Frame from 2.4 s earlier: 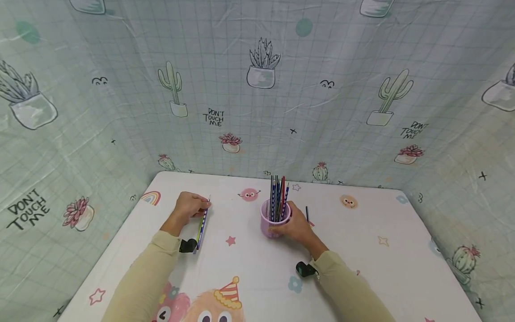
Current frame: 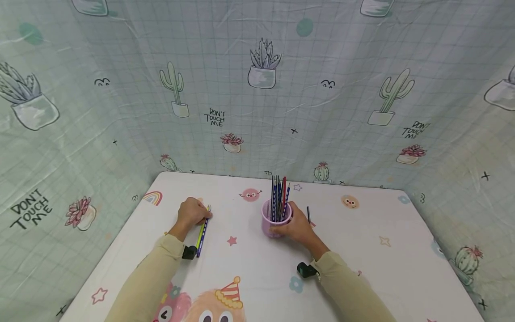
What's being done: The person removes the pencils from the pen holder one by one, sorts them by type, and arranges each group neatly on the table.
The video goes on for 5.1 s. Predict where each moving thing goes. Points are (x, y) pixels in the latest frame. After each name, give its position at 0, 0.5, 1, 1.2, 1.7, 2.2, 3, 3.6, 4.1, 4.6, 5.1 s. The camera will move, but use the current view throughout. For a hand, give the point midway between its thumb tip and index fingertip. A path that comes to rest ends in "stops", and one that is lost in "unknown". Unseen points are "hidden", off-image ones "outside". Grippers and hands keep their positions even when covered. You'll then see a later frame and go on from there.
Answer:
left hand: (207, 216) (206, 215) (210, 212) (214, 211) (228, 207) (246, 205) (273, 210) (278, 211) stops

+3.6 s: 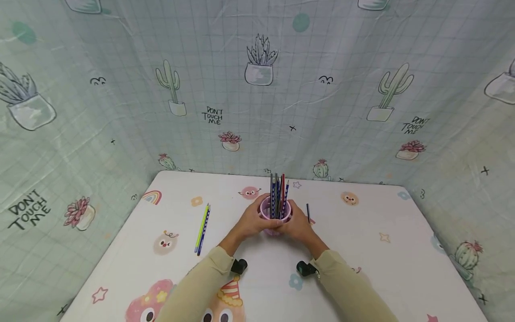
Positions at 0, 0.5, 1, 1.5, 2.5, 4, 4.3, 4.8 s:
red pencil: (282, 194) (282, 194) (282, 194) (282, 194) (282, 194) (309, 187) (313, 193) (317, 204)
right hand: (274, 215) (273, 215) (279, 209) (285, 192) (283, 172) (310, 153) (311, 161) (310, 172)

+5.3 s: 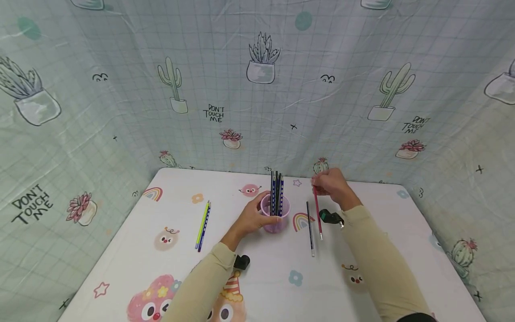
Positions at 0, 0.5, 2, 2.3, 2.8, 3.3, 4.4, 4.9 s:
red pencil: (318, 212) (317, 219) (316, 227) (316, 228) stops
right hand: (311, 181) (310, 188) (310, 198) (310, 199) (310, 201) stops

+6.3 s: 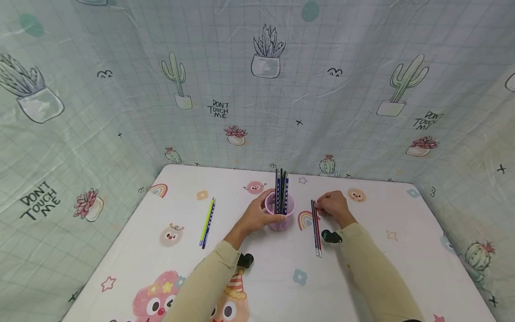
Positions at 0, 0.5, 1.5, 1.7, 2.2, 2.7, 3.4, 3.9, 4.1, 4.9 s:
red pencil: (317, 229) (318, 229) (316, 209) stops
left hand: (281, 205) (281, 205) (281, 204) (281, 204) (281, 204) (281, 204) (280, 199) (277, 190) (278, 190) (283, 193)
right hand: (315, 204) (316, 203) (305, 201) (300, 203) (286, 208) (278, 210) stops

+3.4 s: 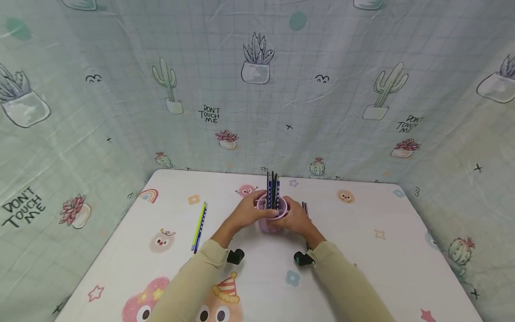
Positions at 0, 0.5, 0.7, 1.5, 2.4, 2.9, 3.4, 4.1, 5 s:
blue patterned pencil: (270, 195) (270, 195) (271, 195) (276, 194) (265, 190) (262, 186) (253, 182) (241, 187) (224, 193)
left hand: (271, 202) (269, 193) (270, 192) (274, 195) (263, 181) (259, 173) (251, 170) (240, 173) (224, 179)

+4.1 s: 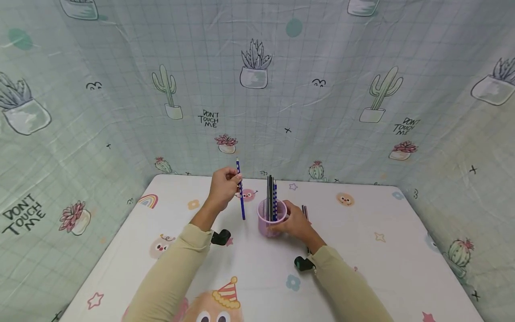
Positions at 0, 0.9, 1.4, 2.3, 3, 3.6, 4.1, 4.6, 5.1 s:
blue patterned pencil: (241, 190) (224, 197) (215, 204) (208, 214) (207, 223) (205, 229) stops
left hand: (239, 176) (223, 183) (216, 190) (209, 201) (208, 210) (207, 215) (206, 220) stops

